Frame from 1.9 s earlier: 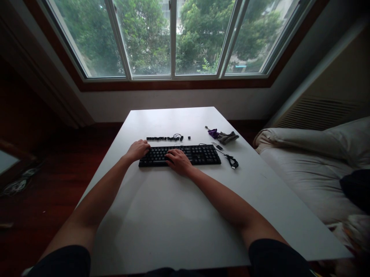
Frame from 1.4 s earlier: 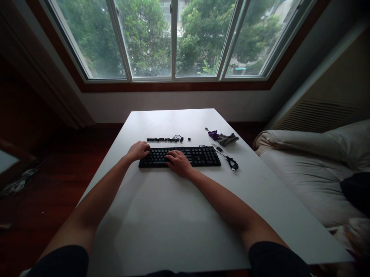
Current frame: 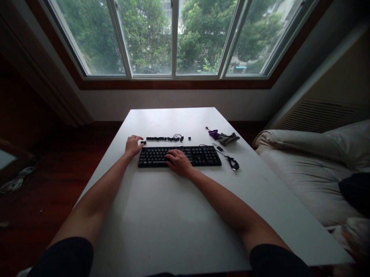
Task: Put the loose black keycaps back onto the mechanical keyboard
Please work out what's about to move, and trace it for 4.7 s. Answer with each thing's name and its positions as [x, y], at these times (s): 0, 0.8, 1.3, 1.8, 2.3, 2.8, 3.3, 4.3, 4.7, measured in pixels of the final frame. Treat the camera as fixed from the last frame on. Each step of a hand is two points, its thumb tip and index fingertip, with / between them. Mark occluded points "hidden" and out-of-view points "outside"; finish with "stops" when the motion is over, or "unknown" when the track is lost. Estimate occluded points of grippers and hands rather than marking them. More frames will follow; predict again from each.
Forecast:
left hand: [143, 144]/[143, 140] [146, 143]/[148, 141] [146, 149]/[147, 149] [146, 151]/[148, 151] [145, 151]/[147, 151] [146, 151]/[147, 151] [148, 150]/[147, 146] [137, 146]/[139, 143] [142, 145]/[143, 141]

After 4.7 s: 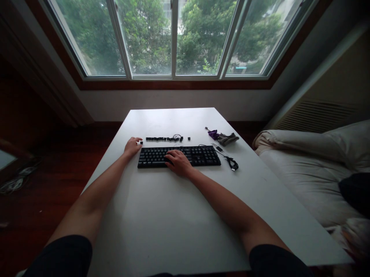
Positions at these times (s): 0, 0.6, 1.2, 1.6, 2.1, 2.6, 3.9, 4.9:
black keycap: [141, 142] [139, 145] [141, 150] [141, 150] [142, 150] hidden hidden hidden
left hand: [142, 145]/[143, 141] [141, 146]/[142, 145] [143, 151]/[142, 151] [143, 152]/[143, 152] [144, 152]/[143, 151] [145, 151]/[145, 149] [146, 141]/[146, 139] [146, 144]/[145, 146]

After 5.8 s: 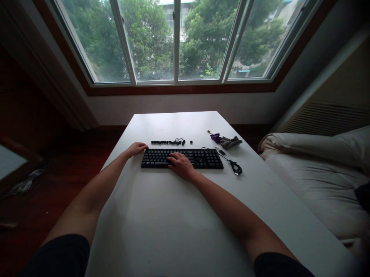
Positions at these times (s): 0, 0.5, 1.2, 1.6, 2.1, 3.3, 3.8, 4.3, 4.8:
left hand: [149, 147]/[148, 149] [149, 148]/[149, 148] [150, 148]/[150, 150] [150, 148]/[149, 149] [147, 149]/[148, 148] [143, 153]/[146, 150] stops
right hand: [169, 166]/[167, 159] [169, 166]/[167, 159] [169, 166]/[167, 159] [169, 166]/[167, 159] [168, 166]/[166, 159] [150, 143]/[150, 140] [149, 142]/[149, 141] [151, 147]/[151, 147] [151, 148]/[151, 148]

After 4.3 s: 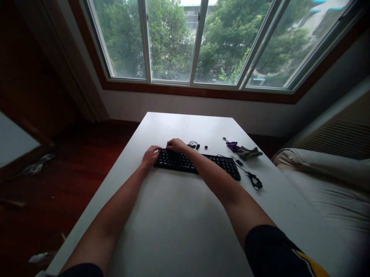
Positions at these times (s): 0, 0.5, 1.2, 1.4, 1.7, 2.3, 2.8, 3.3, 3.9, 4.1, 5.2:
left hand: [158, 153]/[162, 149] [157, 152]/[161, 150] [158, 152]/[161, 149] [158, 152]/[161, 148] [158, 152]/[160, 149] [162, 154]/[164, 149] [164, 158]/[167, 150] [162, 156]/[165, 153] stops

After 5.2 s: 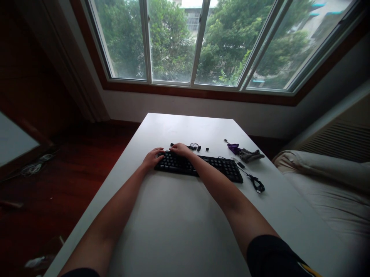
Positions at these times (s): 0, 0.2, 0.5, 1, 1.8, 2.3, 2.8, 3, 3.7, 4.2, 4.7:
right hand: [170, 149]/[173, 152] [174, 144]/[175, 143] [172, 145]/[172, 143] [174, 146]/[173, 145] [174, 152]/[173, 152] [172, 151]/[173, 151] [171, 153]/[173, 152] [173, 148]/[174, 150] [174, 146]/[173, 144] [175, 149]/[173, 148] [176, 152]/[174, 151]

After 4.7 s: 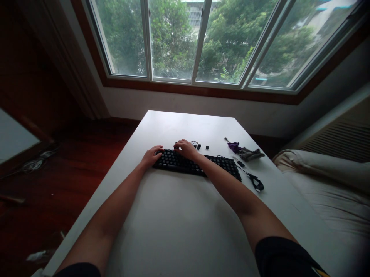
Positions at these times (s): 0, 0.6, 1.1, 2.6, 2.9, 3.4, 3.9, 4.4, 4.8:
black keycap: hidden hidden hidden [177, 144] [176, 143] [178, 144] [181, 151] stops
right hand: [175, 150]/[174, 149] [177, 150]/[175, 150] [176, 151]/[175, 150] [177, 144]/[176, 140] [177, 144]/[176, 142] [179, 146]/[177, 145] [182, 151]/[180, 150] [182, 153]/[180, 152] [180, 148]/[181, 151]

